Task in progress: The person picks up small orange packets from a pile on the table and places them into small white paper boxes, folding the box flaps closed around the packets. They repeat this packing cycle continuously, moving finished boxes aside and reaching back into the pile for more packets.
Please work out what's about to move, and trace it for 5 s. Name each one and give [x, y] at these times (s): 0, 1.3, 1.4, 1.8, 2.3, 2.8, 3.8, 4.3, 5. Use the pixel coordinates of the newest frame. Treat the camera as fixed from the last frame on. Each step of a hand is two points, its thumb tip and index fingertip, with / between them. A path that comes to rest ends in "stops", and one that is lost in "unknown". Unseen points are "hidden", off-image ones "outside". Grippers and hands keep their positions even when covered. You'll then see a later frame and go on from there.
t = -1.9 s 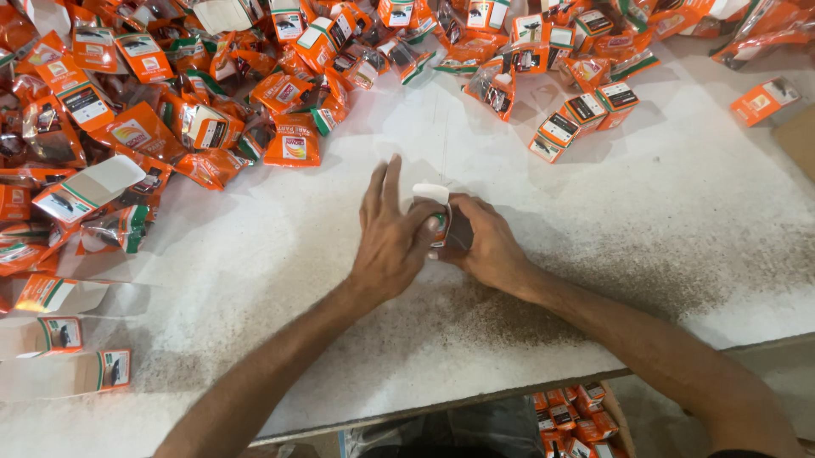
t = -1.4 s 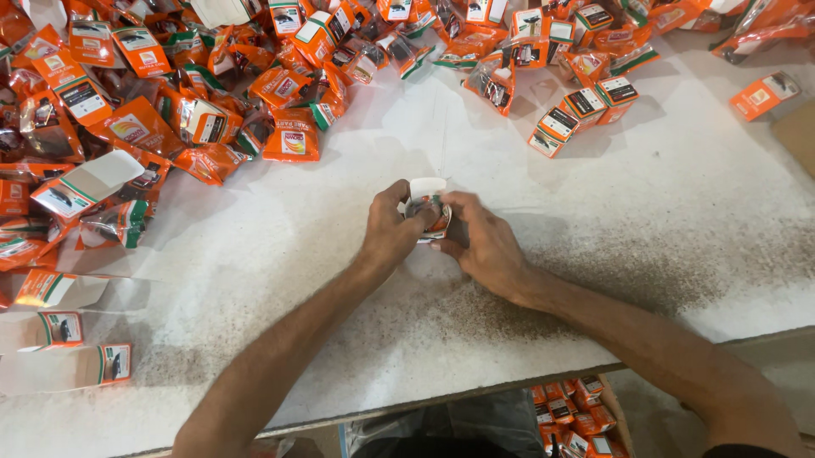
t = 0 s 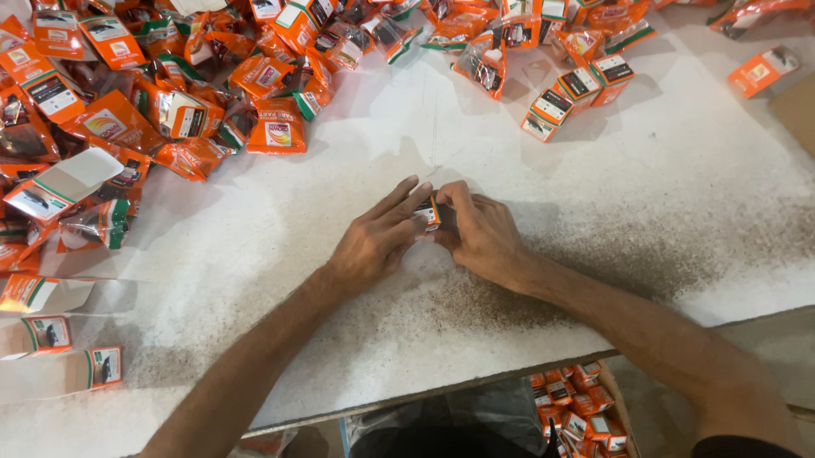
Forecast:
small orange and white box: [429, 214] [613, 68] stops
small orange and white box: hidden [446, 168] [417, 188] [418, 209] [416, 204] [404, 205] [419, 207] [454, 164] [610, 102]
orange plastic packet: [276, 131] [276, 131] [273, 120] [341, 171] [408, 202] [401, 204] hidden hidden hidden
left hand: [418, 239]/[424, 225] [343, 150]/[330, 111] [301, 123]/[270, 95] [345, 193]/[334, 171] [413, 226]/[415, 205] [406, 200]/[384, 186] [412, 220]/[409, 206] [409, 219]/[401, 188] outside
right hand: [432, 233]/[444, 196] [435, 196]/[451, 151] [415, 216]/[432, 165] [420, 240]/[423, 202] [419, 239]/[416, 198] [420, 236]/[420, 190] [423, 230]/[437, 192] [448, 186]/[448, 159] [536, 109]/[599, 54]

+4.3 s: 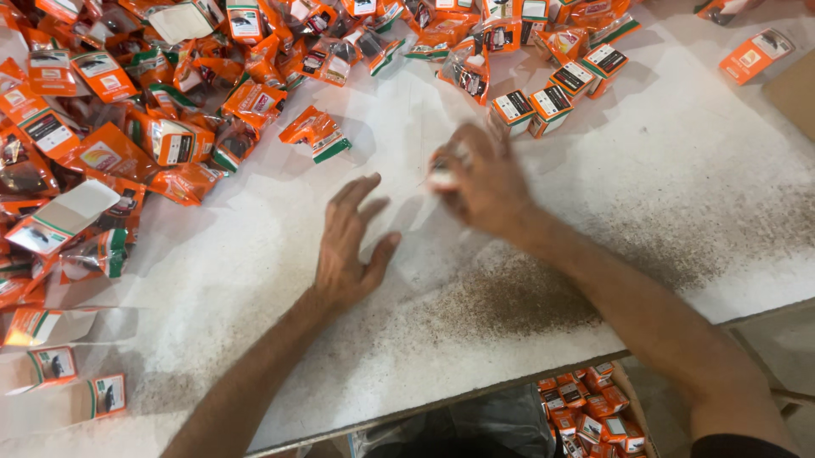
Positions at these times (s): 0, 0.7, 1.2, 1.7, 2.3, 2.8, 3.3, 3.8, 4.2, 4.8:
small orange and white box: [444, 172] [597, 99] stops
small orange and white box: hidden outside [494, 118] [436, 214] [415, 200] [414, 205] [427, 204] [431, 201] [454, 177] [559, 70]
orange plastic packet: [466, 71] [466, 71] [461, 117] [418, 212] [417, 200] [408, 200] hidden hidden hidden hidden
left hand: [401, 230]/[391, 200] outside [440, 123]/[464, 101] [405, 223]/[408, 206] [409, 197]/[394, 176] [395, 201]/[401, 200] [409, 202]/[412, 178] [420, 222]/[420, 208] [380, 210]/[385, 178] [427, 190]/[423, 176]
right hand: [441, 194]/[438, 167] [521, 111]/[580, 53] [491, 148]/[513, 93] [425, 230]/[419, 183] [423, 229]/[425, 174] [433, 229]/[414, 192] [428, 226]/[434, 198] [429, 225]/[440, 184] [445, 193]/[441, 143] [434, 212]/[443, 150]

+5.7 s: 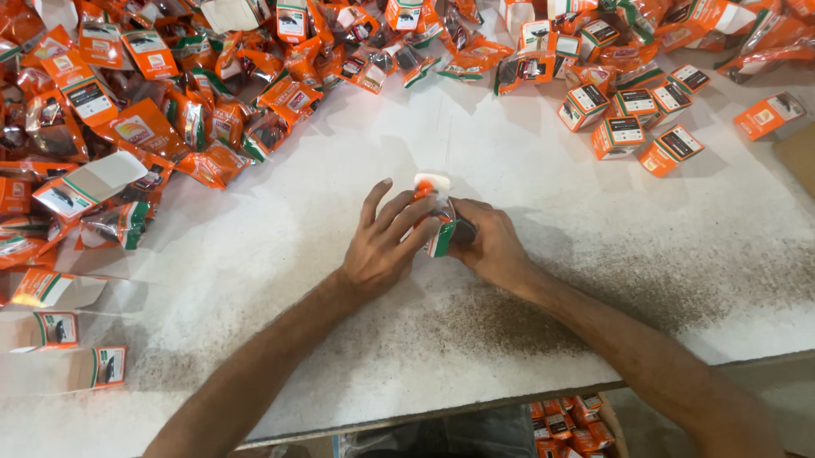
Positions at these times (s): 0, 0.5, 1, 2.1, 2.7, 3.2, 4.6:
small orange and white box: [441, 214] [435, 212] [430, 215] [446, 205] [577, 126] stops
small orange and white box: [404, 14] [404, 14] [404, 14] [404, 14] [496, 48] [464, 187] [427, 212]
orange plastic packet: [413, 62] [413, 62] [413, 62] [413, 62] [413, 62] [407, 79] [427, 211]
orange plastic packet: [367, 69] [367, 69] [367, 69] [367, 69] [367, 69] [347, 99] [338, 116]
left hand: [420, 235]/[436, 217] [418, 211]/[407, 189] [406, 210]/[429, 207] [430, 247]/[436, 220] [466, 102]/[489, 85] [422, 106]/[441, 85] [431, 211]/[423, 200]
right hand: [441, 246]/[438, 210] [431, 253]/[443, 191] [431, 248]/[429, 210] [454, 230]/[450, 213] [495, 179]/[544, 132] [456, 218]/[466, 174] [432, 245]/[441, 190]

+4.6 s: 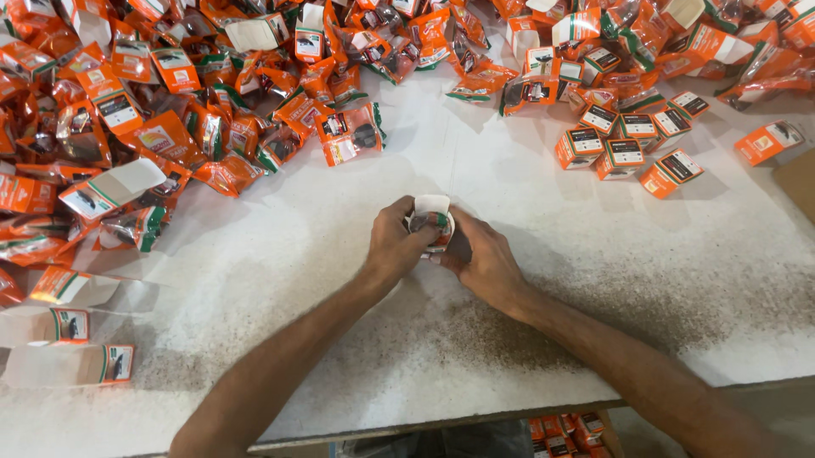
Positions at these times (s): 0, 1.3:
left hand: [436, 226]/[429, 214] [435, 249]/[435, 233]
right hand: [436, 259]/[446, 206] [442, 255]/[458, 221]

